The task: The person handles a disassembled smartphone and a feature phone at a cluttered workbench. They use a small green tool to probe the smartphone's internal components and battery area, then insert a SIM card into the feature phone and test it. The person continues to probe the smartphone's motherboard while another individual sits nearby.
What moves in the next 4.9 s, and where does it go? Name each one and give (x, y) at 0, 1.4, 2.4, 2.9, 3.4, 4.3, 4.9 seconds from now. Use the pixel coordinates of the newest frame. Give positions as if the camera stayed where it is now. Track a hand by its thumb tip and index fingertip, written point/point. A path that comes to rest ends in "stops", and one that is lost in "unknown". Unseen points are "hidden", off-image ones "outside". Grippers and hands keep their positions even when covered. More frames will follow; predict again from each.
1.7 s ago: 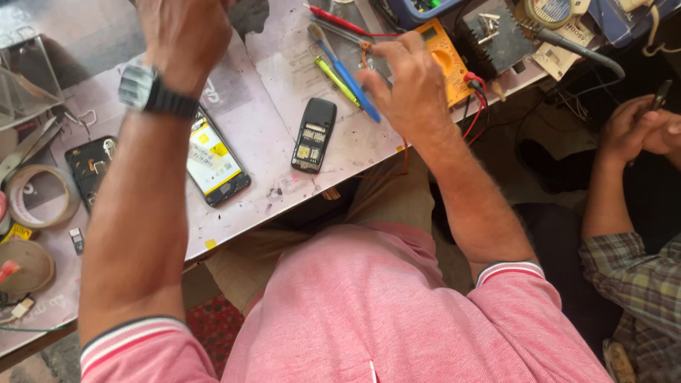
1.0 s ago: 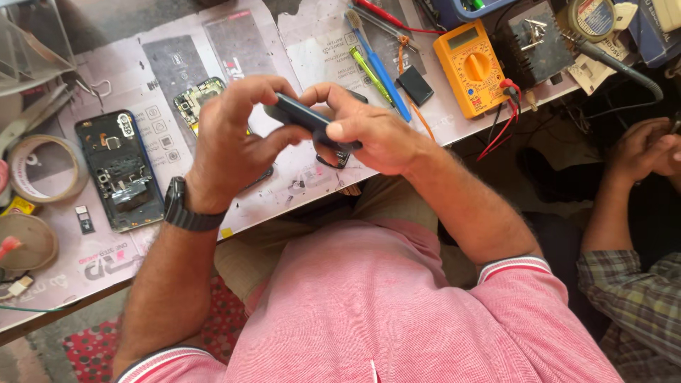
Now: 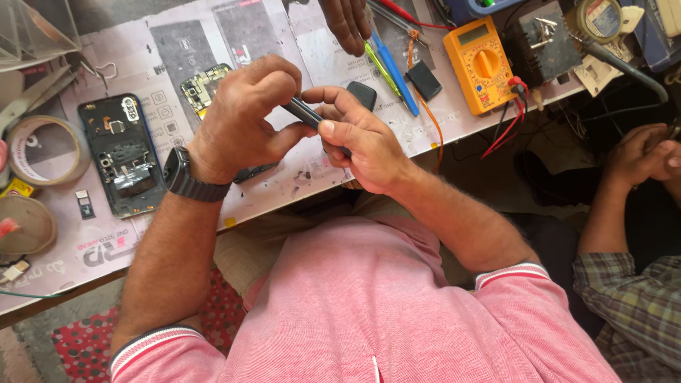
silver-backed feature phone: (311, 116) outside (264, 20) outside outside outside outside
dark blue phone back cover: (308, 117) outside (271, 72) stops
red phone battery: hidden outside (259, 34) (213, 1) outside (225, 1) outside
left hand: (311, 128)/(292, 98) outside (249, 5)/outside outside outside outside outside
right hand: (325, 125)/(305, 97) (350, 9)/outside (337, 37)/(354, 35) (462, 18)/outside outside outside outside

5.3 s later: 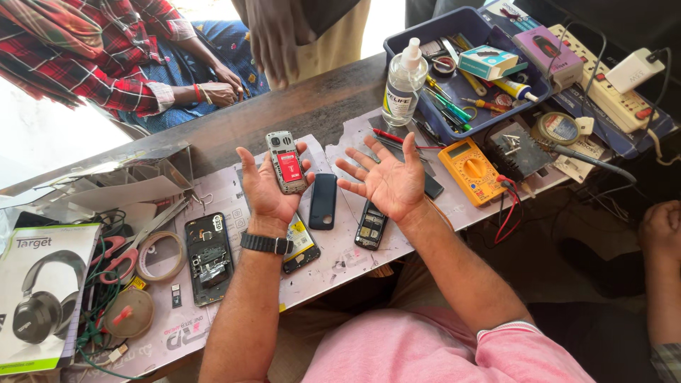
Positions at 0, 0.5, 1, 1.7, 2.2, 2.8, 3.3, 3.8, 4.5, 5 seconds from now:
silver-backed feature phone: (286, 162) (287, 163) (289, 166) (307, 173) (306, 179) (310, 184) (301, 190) (289, 191) (290, 168) (305, 179)
red phone battery: (289, 167) (290, 169) (292, 172) (312, 182) (312, 188) (313, 195) (304, 199) (293, 199) (295, 178) (308, 189)
left hand: (234, 151)/(287, 142) (235, 154)/(288, 143) (241, 154)/(290, 146) (277, 161)/(313, 155) (273, 170)/(314, 165) (291, 169)/(310, 173) (278, 174)/(307, 171) (266, 172)/(294, 171) (272, 156)/(294, 157) (288, 165)/(307, 169)
right hand: (415, 135)/(364, 136) (413, 135)/(364, 137) (404, 138)/(358, 139) (326, 187)/(329, 175) (314, 212)/(307, 170) (306, 212)/(301, 179) unknown

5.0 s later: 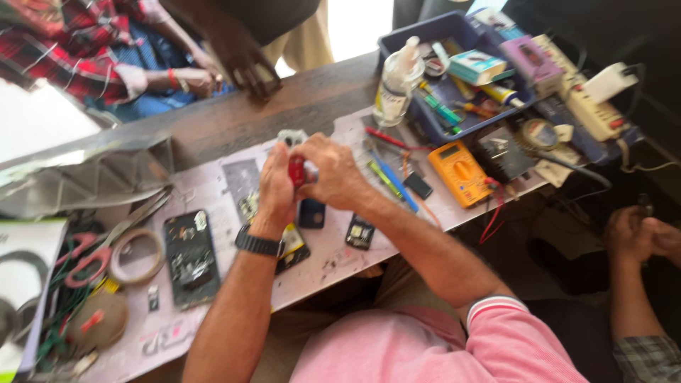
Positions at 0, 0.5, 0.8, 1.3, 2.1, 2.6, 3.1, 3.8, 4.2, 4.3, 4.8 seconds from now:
silver-backed feature phone: (295, 160) (296, 159) (305, 169) (299, 188) (300, 193) (304, 191) (309, 190) (312, 184) stops
red phone battery: (297, 170) (298, 169) (306, 183) (333, 179) (334, 190) stops
black phone battery: (418, 186) (418, 186) (418, 186) (417, 190) (416, 194) (392, 180) (332, 187) (301, 193) (301, 192) (301, 192) (305, 195)
left hand: (278, 144)/(298, 150) (280, 144)/(299, 149) (292, 157)/(304, 160) (282, 168)/(299, 172) (294, 173)/(303, 173) (291, 169)/(311, 171) (278, 169)/(323, 170) (279, 166)/(329, 170) (286, 166)/(328, 172) (291, 166)/(327, 173) (314, 176)/(321, 173)
right hand: (297, 192)/(293, 155) (298, 191)/(294, 157) (305, 193)/(304, 168) (344, 188)/(349, 175) (421, 199)/(422, 185) (405, 171)/(393, 168) (345, 187)/(352, 168) (318, 195)/(317, 182) (319, 194)/(317, 182) (317, 194)/(315, 181) (335, 178)/(347, 168)

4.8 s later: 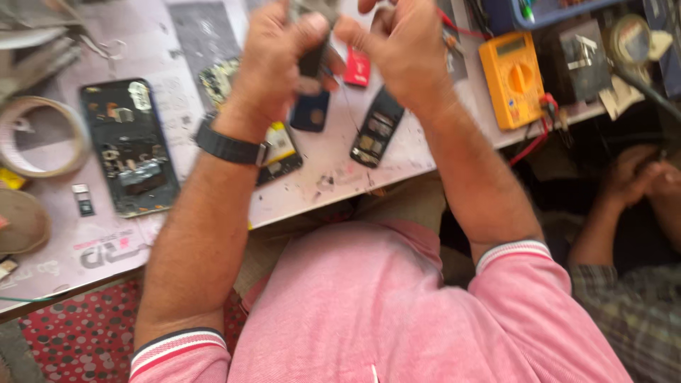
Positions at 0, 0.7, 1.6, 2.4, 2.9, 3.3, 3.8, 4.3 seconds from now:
silver-backed feature phone: (313, 37) (251, 37) (242, 13) outside outside outside outside (286, 21)
dark blue phone back cover: (311, 106) (310, 106) outside outside outside (281, 3) outside hidden
black phone battery: (312, 59) hidden hidden (247, 8) hidden hidden hidden hidden
left hand: (318, 19)/(328, 14) outside outside outside outside outside outside outside
right hand: (348, 29)/(370, 14) (327, 96)/(294, 92) (246, 16)/outside (302, 14)/outside (254, 41)/outside (305, 28)/outside (327, 11)/outside (332, 15)/(298, 18)

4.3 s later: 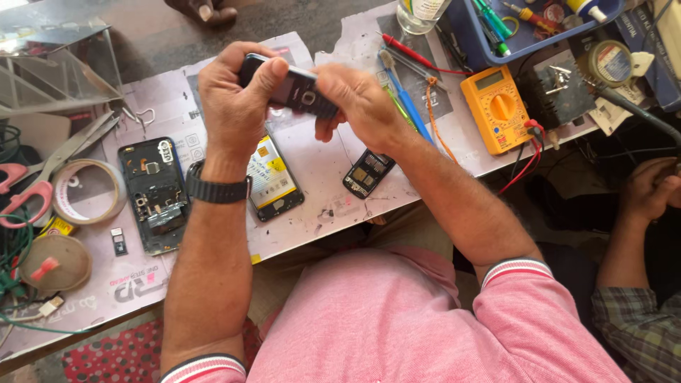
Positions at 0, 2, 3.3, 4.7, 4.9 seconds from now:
silver-backed feature phone: (291, 86) (318, 93) (322, 92) hidden hidden
black feature phone: (370, 171) (370, 171) (370, 171) (370, 171) (357, 163)
left hand: (281, 63)/(275, 59) (106, 130)/(127, 116) (300, 69)/(294, 41) (279, 79)/(273, 69) (351, 158)/(331, 136)
right hand: (324, 78)/(301, 83) (335, 86)/(316, 85) (332, 68)/(309, 64) (368, 50)/(376, 69) (346, 125)/(355, 99)

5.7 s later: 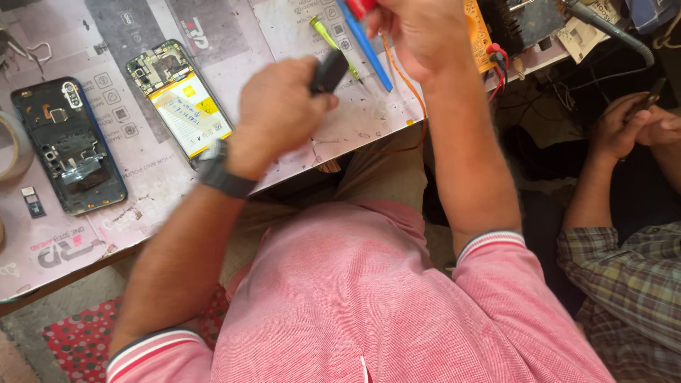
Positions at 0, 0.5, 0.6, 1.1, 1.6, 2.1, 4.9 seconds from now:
red phone battery: (300, 37) (291, 35) (284, 15) (257, 22) (239, 32) (248, 45) hidden
black feature phone: (325, 81) (241, 12) (243, 11) (225, 3) outside outside hidden
left hand: (330, 95)/(315, 80) outside outside/(270, 1) outside outside outside (314, 161)/(297, 137)

